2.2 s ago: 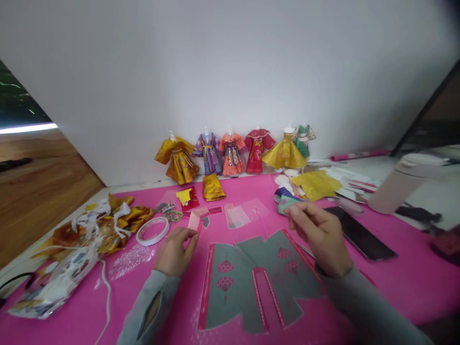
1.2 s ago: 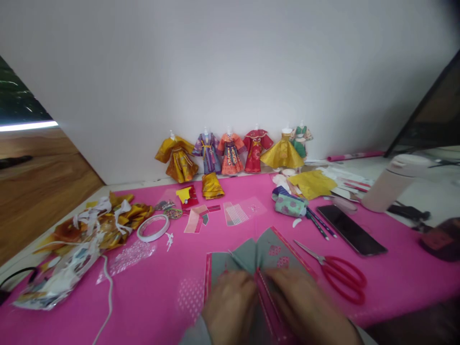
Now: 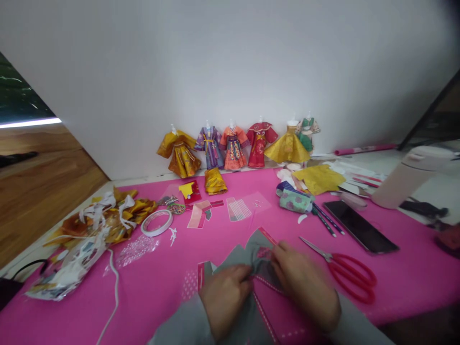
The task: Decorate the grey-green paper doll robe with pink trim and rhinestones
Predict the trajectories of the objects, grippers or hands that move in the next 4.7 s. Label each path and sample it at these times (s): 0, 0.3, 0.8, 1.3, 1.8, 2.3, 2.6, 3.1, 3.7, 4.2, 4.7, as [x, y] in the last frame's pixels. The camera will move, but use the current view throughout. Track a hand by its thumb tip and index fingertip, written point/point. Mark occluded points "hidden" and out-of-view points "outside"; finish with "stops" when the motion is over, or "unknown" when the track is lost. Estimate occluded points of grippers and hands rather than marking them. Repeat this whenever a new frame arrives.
grey-green doll robe with pink trim: [250, 276] [231, 274] [218, 261] [220, 258] [224, 259] [225, 259] [226, 259] [226, 259] [224, 253] [225, 249] [228, 251]
pink rhinestone picker pen: [253, 215] [253, 215] [253, 215] [253, 215] [253, 215] [253, 215] [253, 215] [253, 215] [251, 219] [256, 219] [264, 217]
right hand: [280, 260]/[274, 265] [233, 246]/[226, 249] [255, 291]/[243, 292] [267, 283]/[238, 266] [290, 268]/[262, 250] [293, 280]/[264, 257] [297, 268]/[268, 247] [294, 257]/[272, 235] [261, 221]/[254, 219] [258, 225]/[256, 223] [267, 230]/[261, 221]

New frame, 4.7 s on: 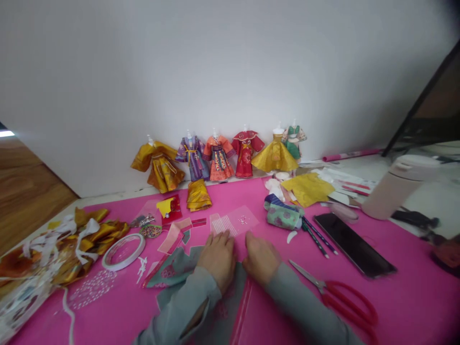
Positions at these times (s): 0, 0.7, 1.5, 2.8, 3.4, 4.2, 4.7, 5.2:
clear rhinestone sticker sheet: [234, 223] [221, 255] stops
pink rhinestone picker pen: [248, 241] [262, 225] [261, 222] [245, 242] [238, 244] [235, 246] [241, 239] [244, 241]
left hand: [234, 256]/[235, 241] [225, 263]/[236, 251] [233, 308]/[235, 264] [233, 337]/[235, 292] [232, 339]/[237, 292] [231, 344]/[238, 294] [222, 333]/[236, 289] [222, 314]/[234, 290]
right hand: [254, 256]/[247, 244] [262, 228]/[253, 223] [263, 228]/[251, 220] [245, 245]/[244, 246] [240, 250]/[239, 254] [238, 251]/[236, 257] [239, 244]/[238, 248] [239, 244]/[238, 248]

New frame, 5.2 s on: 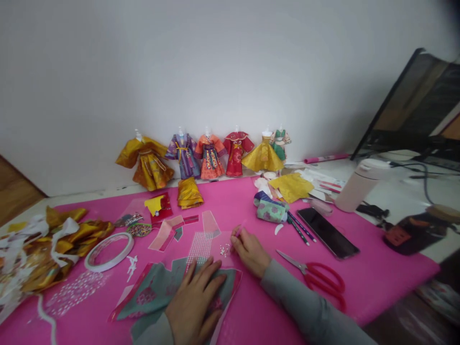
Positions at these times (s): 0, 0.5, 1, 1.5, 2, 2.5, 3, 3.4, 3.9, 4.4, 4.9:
pink rhinestone picker pen: [238, 233] [237, 234] [238, 233] [240, 233] [239, 234] [237, 235] [242, 231] [249, 246] [256, 260] stops
left hand: [217, 302]/[228, 279] [223, 314]/[229, 281] [229, 318]/[228, 279] [231, 319]/[229, 279] [230, 317]/[230, 280] [229, 319]/[231, 280] [226, 318]/[230, 281] [225, 314]/[229, 279] [228, 321]/[239, 289] stops
right hand: [232, 237]/[231, 241] [232, 237]/[231, 242] [234, 236]/[233, 241] [234, 238]/[233, 242] [234, 239]/[233, 242] [234, 239]/[233, 243] [237, 237]/[235, 240] [243, 248]/[242, 255] [248, 267]/[246, 273] stops

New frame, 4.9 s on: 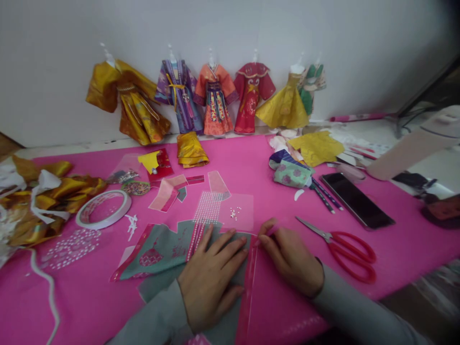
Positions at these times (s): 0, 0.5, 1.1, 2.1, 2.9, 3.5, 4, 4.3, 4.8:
pink rhinestone picker pen: [272, 230] [271, 230] [279, 234] [277, 233] [257, 203] stops
right hand: [263, 236]/[261, 243] [262, 237]/[260, 243] [267, 227]/[255, 219] [266, 228]/[257, 226] [248, 206]/[247, 212] stops

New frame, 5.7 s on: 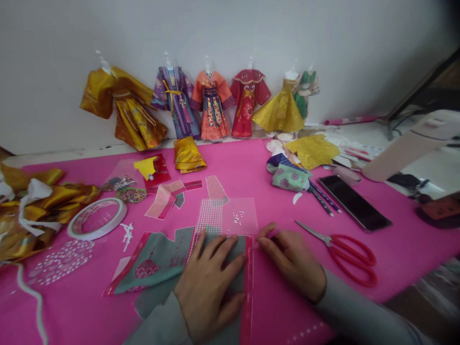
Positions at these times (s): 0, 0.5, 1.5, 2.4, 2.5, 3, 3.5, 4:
pink rhinestone picker pen: [270, 234] [267, 236] [265, 237] [287, 219] [288, 219] [296, 223] [269, 221] [261, 227]
left hand: [236, 291]/[248, 260] [239, 291]/[249, 259] [237, 292]/[248, 260] [237, 289]/[249, 260] [237, 287]/[249, 260] [217, 268]/[232, 267] [222, 269]/[230, 266] [226, 306]/[233, 267]
right hand: [261, 239]/[260, 249] [258, 242]/[255, 248] [257, 242]/[255, 248] [277, 218]/[271, 221] [277, 218]/[270, 217] [277, 215]/[268, 212] [268, 231]/[259, 202] [268, 233]/[249, 208]

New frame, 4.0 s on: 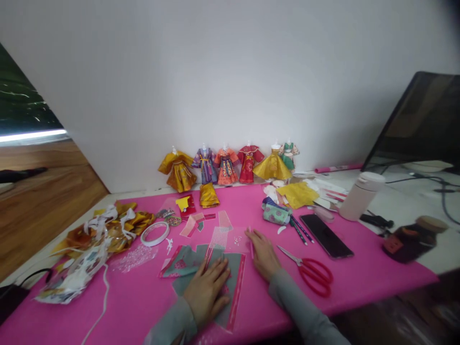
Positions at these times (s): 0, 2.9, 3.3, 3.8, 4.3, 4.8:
grey-green doll robe with pink trim: [208, 281] [211, 277] [216, 271] [271, 259] [264, 239] [278, 240]
pink rhinestone picker pen: [253, 246] hidden [255, 275] [308, 245] [304, 212] [310, 210]
left hand: [226, 296]/[233, 271] [217, 246]/[217, 253] [207, 243]/[207, 247] [239, 262]/[236, 268] [237, 242]/[239, 241] [250, 266]/[252, 245]

